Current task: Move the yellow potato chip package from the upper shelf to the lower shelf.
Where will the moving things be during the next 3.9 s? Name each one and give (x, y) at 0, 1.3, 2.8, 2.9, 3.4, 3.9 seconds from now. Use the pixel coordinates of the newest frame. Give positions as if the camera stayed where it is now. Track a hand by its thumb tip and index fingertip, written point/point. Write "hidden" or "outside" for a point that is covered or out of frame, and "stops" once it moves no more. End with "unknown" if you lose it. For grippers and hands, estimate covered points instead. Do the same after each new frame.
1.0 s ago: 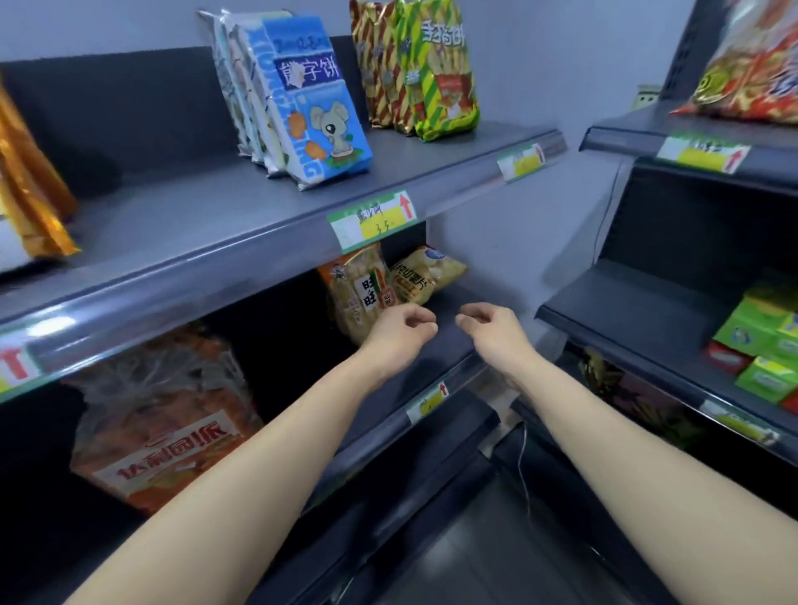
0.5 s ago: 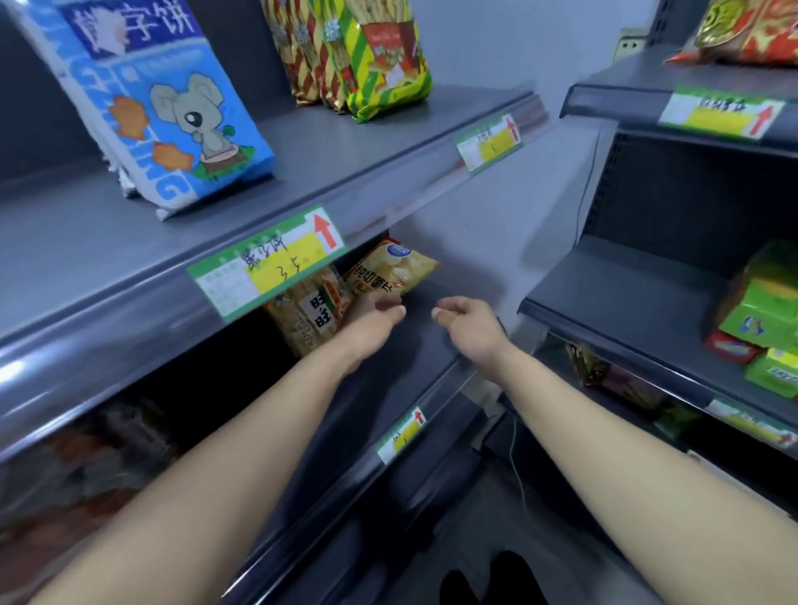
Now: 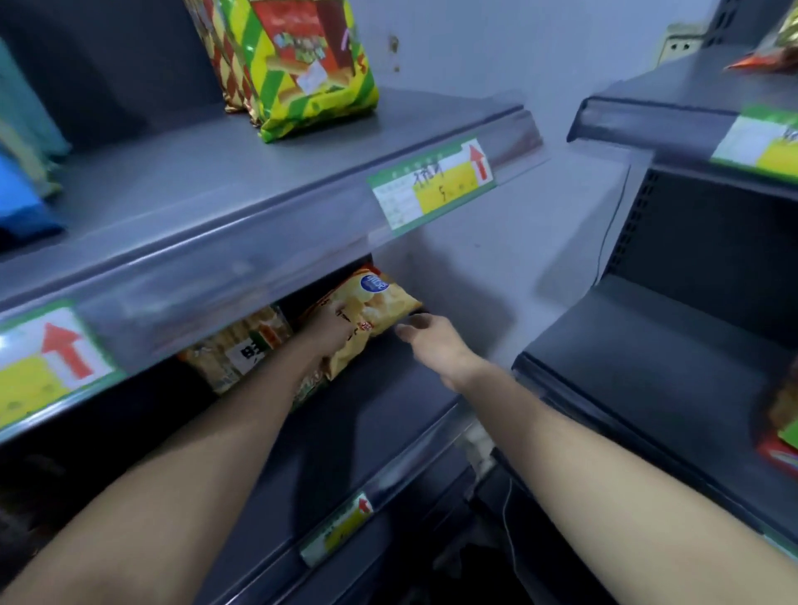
yellow potato chip bag: (358, 313) (411, 326) hidden hidden outside outside
left hand: (350, 328)/(356, 304) (380, 354)/(384, 346) unknown
right hand: (398, 328)/(392, 326) (421, 320)/(415, 318) unknown

